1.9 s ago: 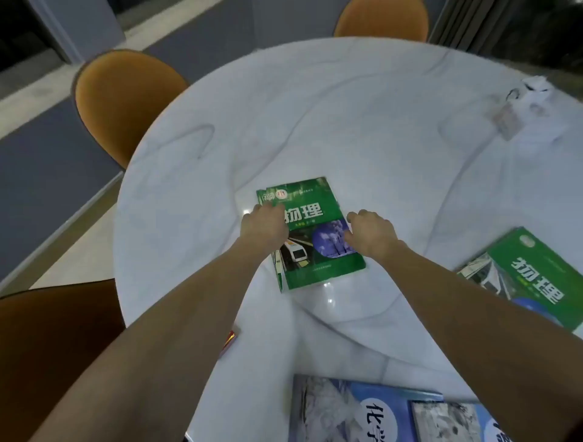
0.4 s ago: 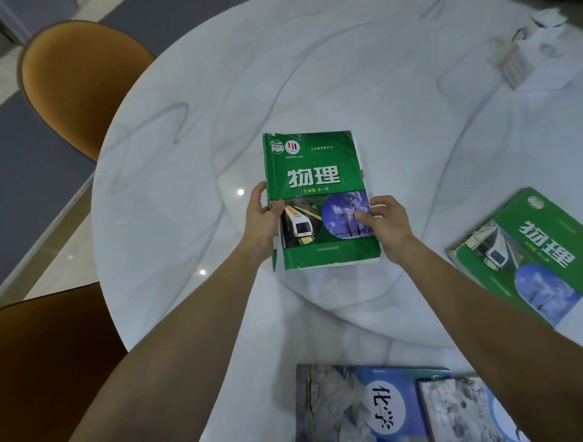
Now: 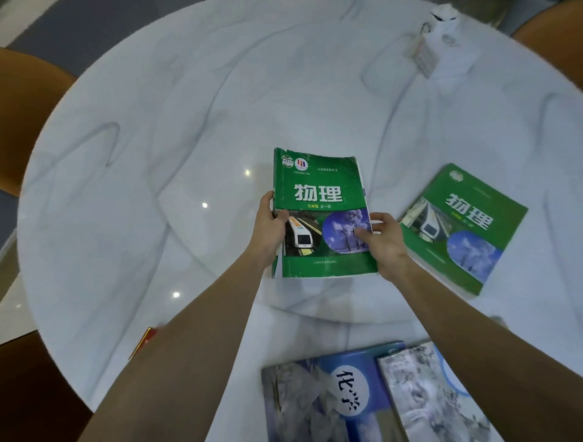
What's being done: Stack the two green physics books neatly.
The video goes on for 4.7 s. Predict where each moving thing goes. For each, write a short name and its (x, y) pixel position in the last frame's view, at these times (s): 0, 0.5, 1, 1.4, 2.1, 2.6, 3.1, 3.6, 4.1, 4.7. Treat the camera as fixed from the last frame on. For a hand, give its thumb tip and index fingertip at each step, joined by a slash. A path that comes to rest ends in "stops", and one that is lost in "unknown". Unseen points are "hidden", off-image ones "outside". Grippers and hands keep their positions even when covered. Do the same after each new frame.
worn green physics book: (322, 213) (335, 232) (334, 230) (334, 230) (334, 230) (334, 230) (334, 230) (334, 230) hidden hidden
green physics book: (460, 227) (460, 227) (460, 227) (460, 227) (460, 227) (465, 225) (427, 198) (347, 214) (336, 232) (335, 229)
left hand: (287, 213)/(280, 194) (296, 225)/(296, 212) (324, 221)/(322, 216) (406, 204)/(402, 197) (433, 202)/(423, 206) (427, 205)/(429, 200) (380, 187)/(378, 184) (299, 211)/(296, 209) (293, 233)/(294, 235) (294, 236)/(286, 237)
right hand: (359, 232)/(368, 219) (373, 249)/(379, 239) (392, 241)/(393, 245) (468, 230)/(472, 228) (484, 246)/(495, 249) (495, 247)/(494, 250) (462, 216)/(464, 210) (388, 218)/(387, 211) (380, 233)/(374, 232) (376, 231)/(374, 235)

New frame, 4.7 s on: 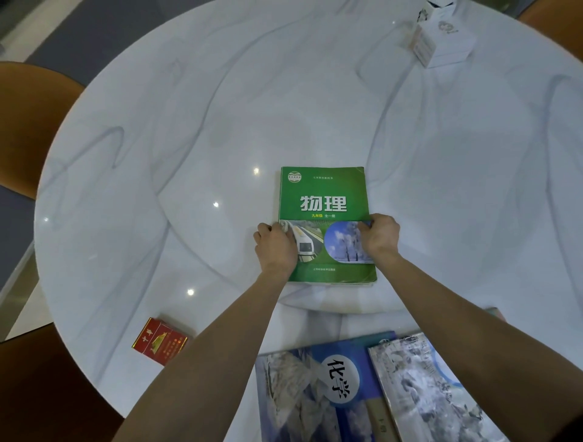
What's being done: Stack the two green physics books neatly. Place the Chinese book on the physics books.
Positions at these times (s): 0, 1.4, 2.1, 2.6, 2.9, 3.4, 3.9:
Chinese textbook with ink painting cover: (445, 387) (445, 387) (447, 384) (450, 382) (463, 370) (443, 290) (360, 226)
left hand: (285, 230)/(278, 231) (420, 305)/(416, 287) (436, 351)/(433, 328) (444, 348)/(459, 333) (445, 338)/(460, 320) (404, 271)/(401, 248) (311, 223)/(305, 210)
right hand: (367, 223)/(365, 228) (484, 345)/(483, 336) (490, 436)/outside outside (518, 433)/(523, 426) (509, 329)/(508, 314) (409, 227)/(406, 217)

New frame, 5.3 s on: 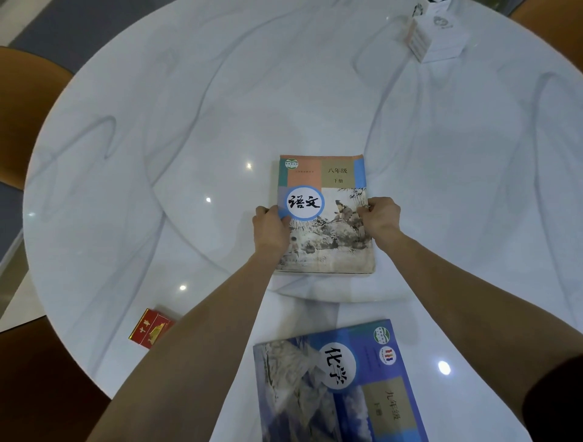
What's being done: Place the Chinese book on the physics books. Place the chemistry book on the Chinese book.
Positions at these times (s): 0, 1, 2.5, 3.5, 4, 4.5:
blue chemistry textbook: (335, 387) (335, 387) (338, 398) (345, 250) (330, 198) (325, 212)
left hand: (284, 217)/(279, 218) (328, 269)/(329, 253) (326, 353)/(346, 331) (292, 235)/(291, 223) (281, 189)/(280, 180) (280, 204)/(278, 201)
right hand: (364, 209)/(364, 221) (379, 283)/(382, 274) (359, 441)/outside (404, 253)/(398, 239) (378, 189)/(370, 185) (374, 209)/(368, 207)

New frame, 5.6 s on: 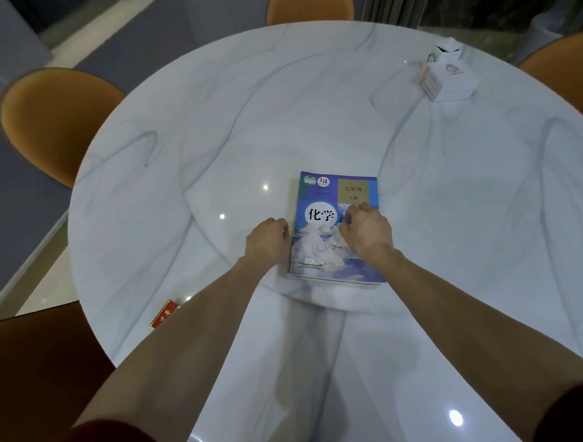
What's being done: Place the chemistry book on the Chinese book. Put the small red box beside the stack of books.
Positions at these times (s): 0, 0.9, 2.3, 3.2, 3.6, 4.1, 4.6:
small red box: (167, 315) (167, 315) (286, 251) (512, 264) (564, 283) (560, 280) (557, 276)
left hand: (281, 228)/(280, 229) (169, 316)/(149, 296) (295, 270)/(283, 228) (515, 290)/(510, 247) (561, 306)/(555, 265) (556, 301)/(548, 266) (550, 296)/(549, 262)
right hand: (345, 216)/(349, 215) (198, 286)/(202, 276) (296, 249)/(300, 239) (527, 270)/(522, 262) (572, 291)/(564, 284) (572, 288)/(560, 284) (570, 284)/(558, 282)

